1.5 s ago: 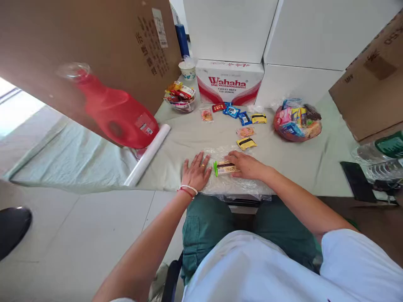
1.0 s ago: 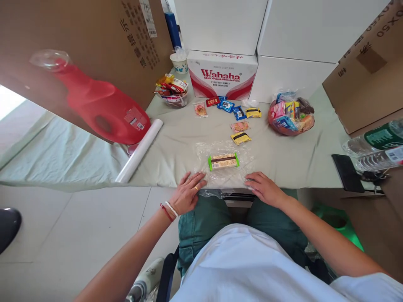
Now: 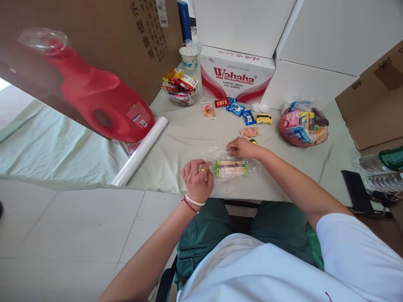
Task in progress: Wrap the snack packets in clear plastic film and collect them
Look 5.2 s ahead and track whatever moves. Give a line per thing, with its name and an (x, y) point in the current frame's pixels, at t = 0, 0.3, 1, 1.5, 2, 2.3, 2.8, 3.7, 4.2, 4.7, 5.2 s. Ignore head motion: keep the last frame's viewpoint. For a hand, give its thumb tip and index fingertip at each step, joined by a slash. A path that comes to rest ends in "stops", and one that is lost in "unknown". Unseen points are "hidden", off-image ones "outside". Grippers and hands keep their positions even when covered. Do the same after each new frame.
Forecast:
green-ended cracker packet: (230, 169) (230, 169) (232, 166) (227, 166) (229, 164) (235, 163) (226, 159) (223, 163) (224, 163) (228, 162) (231, 164)
clear plastic film sheet: (219, 159) (216, 159) (213, 156) (215, 156) (212, 162) (205, 161) (222, 158) (217, 161) (213, 162) (226, 161) (235, 164)
left hand: (207, 171)/(211, 166) (185, 157)/(189, 153) (224, 171)/(228, 163) (221, 169)/(223, 164) (246, 169)/(243, 170) (233, 158)/(225, 148) (226, 162)/(219, 147) (216, 153)/(214, 143) (204, 162)/(198, 156) (229, 164)/(231, 166) (228, 177)/(235, 165)
right hand: (229, 155)/(228, 153) (231, 151)/(230, 153) (232, 149)/(227, 150) (231, 165)/(227, 165) (230, 151)/(229, 154) (232, 147)/(228, 148) (230, 163)/(222, 159) (229, 166)/(221, 165) (231, 167)/(221, 166) (235, 173)/(226, 170) (250, 161)/(249, 163)

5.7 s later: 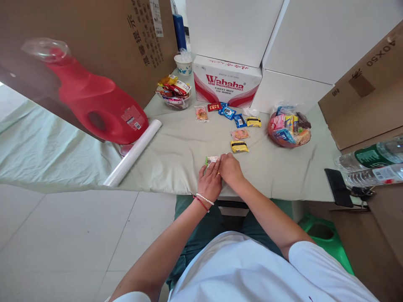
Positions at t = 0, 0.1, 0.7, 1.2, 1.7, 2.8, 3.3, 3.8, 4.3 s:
green-ended cracker packet: (215, 160) (216, 160) (219, 159) (215, 160) (213, 159) (246, 165) (290, 123) (295, 121) (306, 125)
clear plastic film sheet: (215, 160) (216, 160) (218, 159) (213, 160) (213, 159) (246, 165) (290, 123) (295, 121) (306, 125)
left hand: (220, 177)/(226, 162) (221, 178)/(225, 164) (207, 178)/(204, 163) (202, 174)/(203, 168) (211, 161)/(205, 154) (231, 170)/(229, 162) (208, 173)/(211, 169) stops
right hand: (222, 160)/(220, 161) (219, 163)/(217, 164) (206, 172)/(212, 161) (213, 170)/(212, 164) (215, 169)/(214, 155) (256, 159)/(255, 152) (300, 112)/(300, 107) (297, 118)/(297, 114) (294, 144)/(291, 143)

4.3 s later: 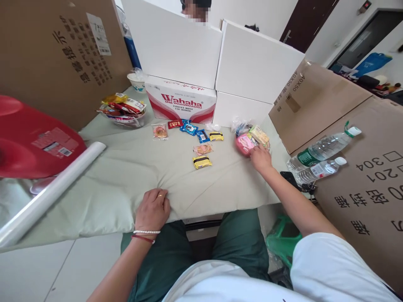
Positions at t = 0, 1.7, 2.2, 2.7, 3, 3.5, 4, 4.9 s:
green-ended cracker packet: (259, 136) (276, 115) hidden hidden hidden hidden hidden hidden
clear plastic film sheet: (259, 136) (276, 115) hidden hidden hidden hidden hidden hidden
red bowl of snacks: (251, 141) (273, 123) (270, 117) stops
clear plastic film sheet: (237, 125) (237, 125) (237, 125) (237, 131) (237, 134) (207, 166) (189, 192) (204, 192)
crumpled clear plastic film: hidden hidden hidden hidden hidden (210, 153) (245, 117) (209, 125)
right hand: (253, 153)/(251, 153) (267, 129)/(269, 129) (266, 123)/(264, 121) unknown

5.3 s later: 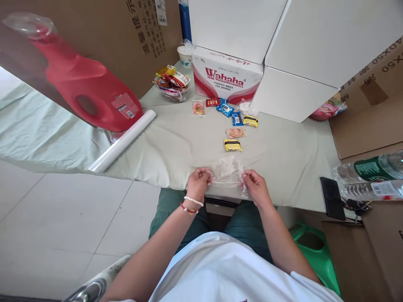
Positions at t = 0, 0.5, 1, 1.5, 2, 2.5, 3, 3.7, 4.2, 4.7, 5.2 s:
yellow snack packet with black stripe: (232, 146) (232, 146) (232, 146) (232, 146) (232, 146) (229, 145) (259, 121) (254, 143) (241, 153) (218, 164) (215, 165)
yellow snack packet with black stripe: (251, 122) (251, 122) (251, 122) (251, 122) (251, 122) (251, 122) (251, 122) (247, 145) (236, 156) (216, 168) (213, 170)
left hand: (214, 170)/(208, 170) (202, 167)/(201, 174) (203, 172)/(209, 166) (209, 169)/(211, 156) (203, 170)/(205, 155) (202, 170)/(205, 156) (202, 170)/(204, 155) (203, 170)/(202, 154) stops
right hand: (242, 175)/(241, 177) (241, 165)/(237, 166) (243, 155)/(246, 158) (254, 162)/(254, 163) (254, 176)/(251, 171) (231, 153)/(227, 140) (256, 127)/(259, 119) (246, 152)/(247, 144) (241, 161)/(240, 150) (217, 178)/(217, 157) (217, 174)/(216, 161)

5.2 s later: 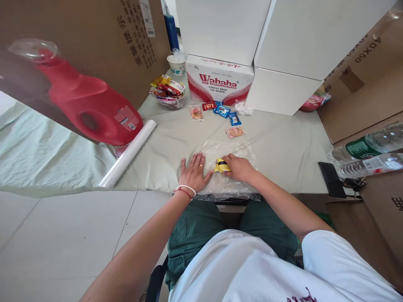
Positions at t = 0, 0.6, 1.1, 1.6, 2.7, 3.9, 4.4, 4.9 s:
clear plastic film sheet: (228, 176) (225, 172) (222, 163) (226, 159) (213, 164) hidden (229, 161) (230, 163)
yellow snack packet with black stripe: (222, 164) (227, 164) (227, 164) (227, 164) (222, 164) hidden hidden (230, 162)
yellow snack packet with black stripe: (221, 169) (226, 169) (226, 169) (226, 169) (220, 168) hidden hidden (229, 166)
left hand: (213, 170)/(207, 154) (198, 174)/(210, 167) (205, 181)/(208, 179) (200, 157)/(198, 157) (202, 159)/(202, 160) (227, 183)/(234, 177) (202, 178)/(203, 173) (217, 173)/(215, 169)
right hand: (225, 173)/(223, 160) (243, 194)/(236, 190) (243, 165)/(242, 169) (239, 145)/(238, 139) (226, 172)/(218, 172) (219, 159)/(218, 158) (219, 174)/(213, 166) (236, 161)/(235, 152)

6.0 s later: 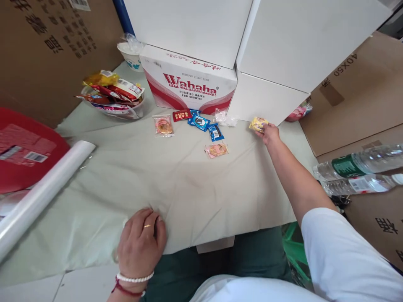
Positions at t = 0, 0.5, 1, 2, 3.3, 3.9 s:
clear plastic film sheet: (258, 126) (246, 120) (251, 124) (269, 143) stops
yellow snack packet with black stripe: (258, 124) hidden hidden (270, 141) stops
yellow snack packet with black stripe: (257, 128) hidden hidden (269, 146) stops
crumpled clear plastic film: (222, 117) (222, 117) (241, 113) (224, 243) (234, 247) (234, 244)
left hand: (158, 219)/(158, 215) (157, 218)/(159, 214) (156, 221)/(158, 217) (203, 222)/(194, 222) (225, 241)/(224, 237) (222, 240)/(214, 237)
right hand: (262, 125)/(263, 122) (243, 111)/(246, 106) (240, 116)/(242, 119) (257, 225)/(253, 219) (245, 241)/(245, 238) (242, 230)/(240, 228)

